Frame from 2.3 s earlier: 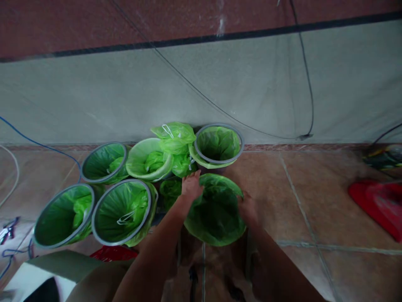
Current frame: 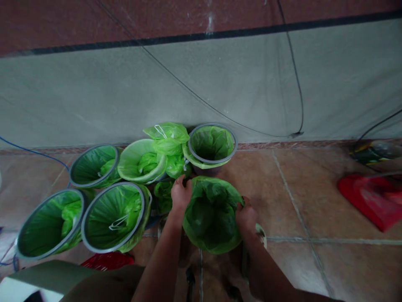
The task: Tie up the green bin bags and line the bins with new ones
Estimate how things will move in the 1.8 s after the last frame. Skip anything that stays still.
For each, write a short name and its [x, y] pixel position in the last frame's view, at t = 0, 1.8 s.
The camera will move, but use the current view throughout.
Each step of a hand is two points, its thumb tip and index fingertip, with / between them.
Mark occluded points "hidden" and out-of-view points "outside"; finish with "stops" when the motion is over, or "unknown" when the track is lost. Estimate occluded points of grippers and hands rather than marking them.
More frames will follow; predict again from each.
left hand: [190, 180]/[186, 174] [181, 170]/[180, 168]
right hand: [239, 203]/[242, 198] [235, 154]/[234, 160]

